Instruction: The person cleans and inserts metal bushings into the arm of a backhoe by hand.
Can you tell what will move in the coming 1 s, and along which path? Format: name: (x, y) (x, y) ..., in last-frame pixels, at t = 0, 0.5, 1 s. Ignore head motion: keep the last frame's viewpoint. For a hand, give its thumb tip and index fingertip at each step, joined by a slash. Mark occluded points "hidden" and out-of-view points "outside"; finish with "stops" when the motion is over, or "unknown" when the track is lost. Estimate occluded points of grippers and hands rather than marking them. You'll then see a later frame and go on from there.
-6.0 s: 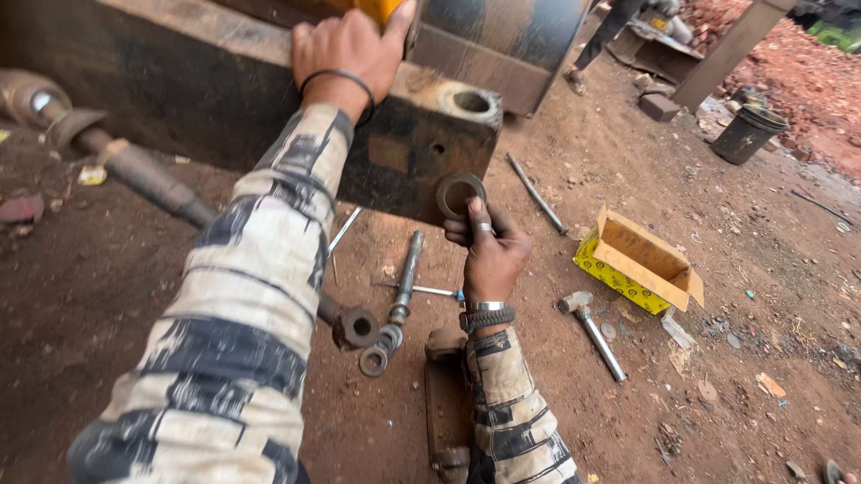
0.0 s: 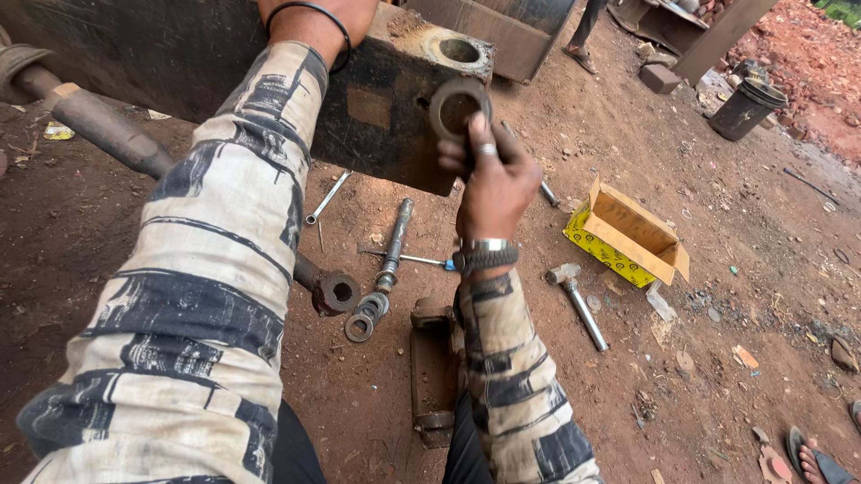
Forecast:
large flat metal washer: (460, 110) (439, 104) (423, 105)
right hand: (477, 136)/(472, 129) (458, 131)/(453, 126) (446, 123)/(444, 120)

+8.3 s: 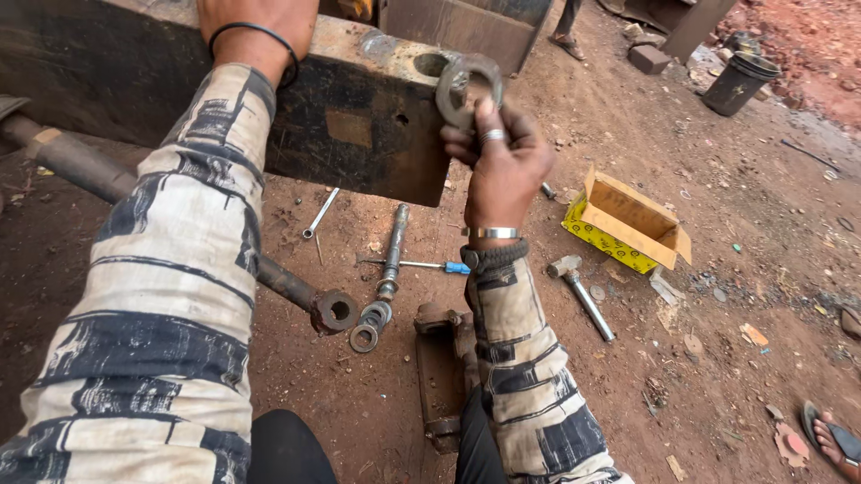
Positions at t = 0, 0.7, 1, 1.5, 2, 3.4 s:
large flat metal washer: (470, 91) (475, 83) (468, 103) (429, 93) (469, 33) (416, 35)
left hand: outside outside/(282, 21) outside/(280, 20) outside/(286, 10) outside/(286, 6) outside/(292, 2)
right hand: (484, 122)/(480, 114) (484, 100)/(483, 88) (467, 105)/(465, 94) (452, 75)/(447, 58) (484, 24)/(471, 33) (421, 2)/(421, 2)

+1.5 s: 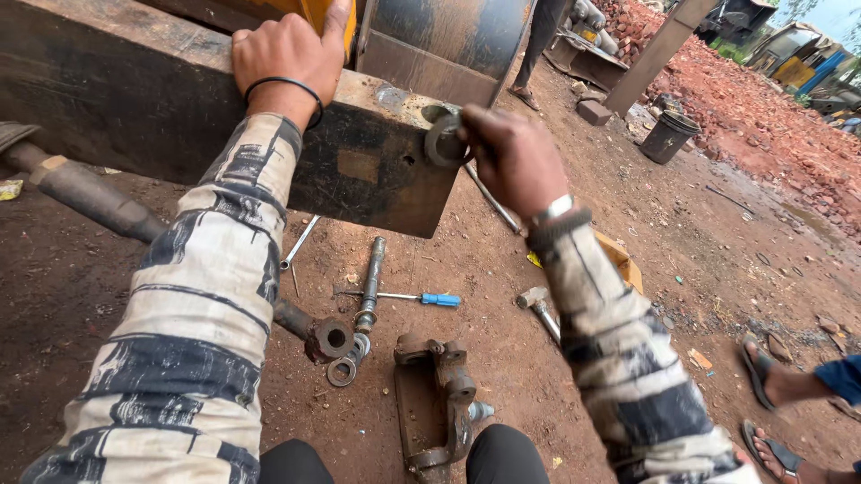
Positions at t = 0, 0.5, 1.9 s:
large flat metal washer: (448, 141) (479, 88) (429, 86)
right hand: (471, 127)/(466, 112) (494, 82)/(481, 88) (436, 58)/(434, 57)

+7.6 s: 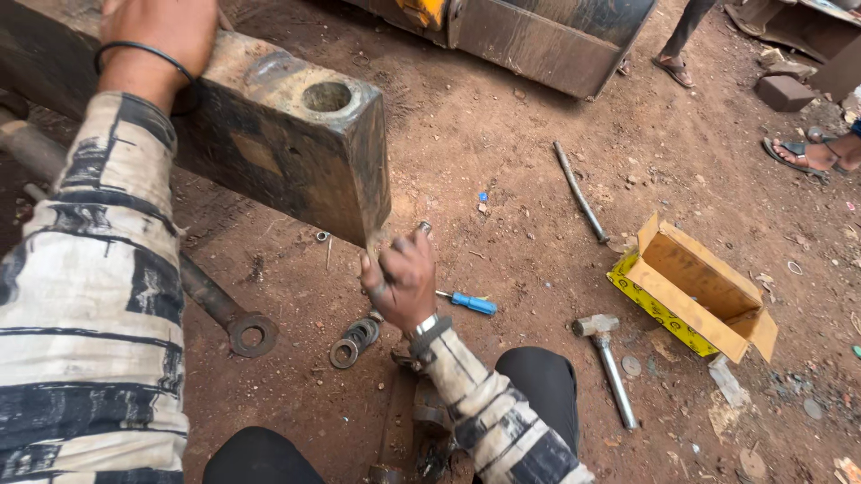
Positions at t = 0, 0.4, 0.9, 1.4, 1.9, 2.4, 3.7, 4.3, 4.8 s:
large flat metal washer: (377, 251) (374, 241) (376, 246) (392, 184) (383, 224) (383, 204) (418, 223) (404, 202) (413, 199)
left hand: outside outside/(216, 33) stops
right hand: (364, 247)/(379, 262) (360, 239)/(378, 257) (361, 252)/(379, 271) (389, 174)/(385, 198) (389, 217)/(389, 239) (389, 202)/(385, 225) (423, 207)/(435, 234) (422, 189)/(408, 216) (428, 192)/(420, 210)

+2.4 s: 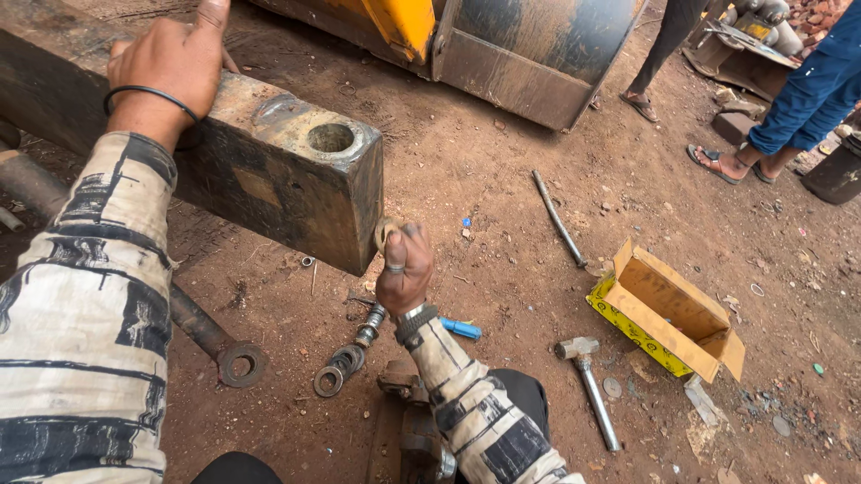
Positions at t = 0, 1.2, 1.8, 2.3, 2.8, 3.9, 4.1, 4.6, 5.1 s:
large flat metal washer: (386, 235) (415, 251) (403, 231) (413, 229) (412, 222) (377, 163) (409, 224) (409, 209) (405, 231)
right hand: (393, 234)/(387, 255) (420, 236)/(431, 262) (421, 219)/(405, 245) (428, 222)/(418, 239) (431, 211)/(411, 231) (413, 160)/(365, 183) (422, 209)/(388, 241) (437, 200)/(394, 222) (431, 226)/(391, 250)

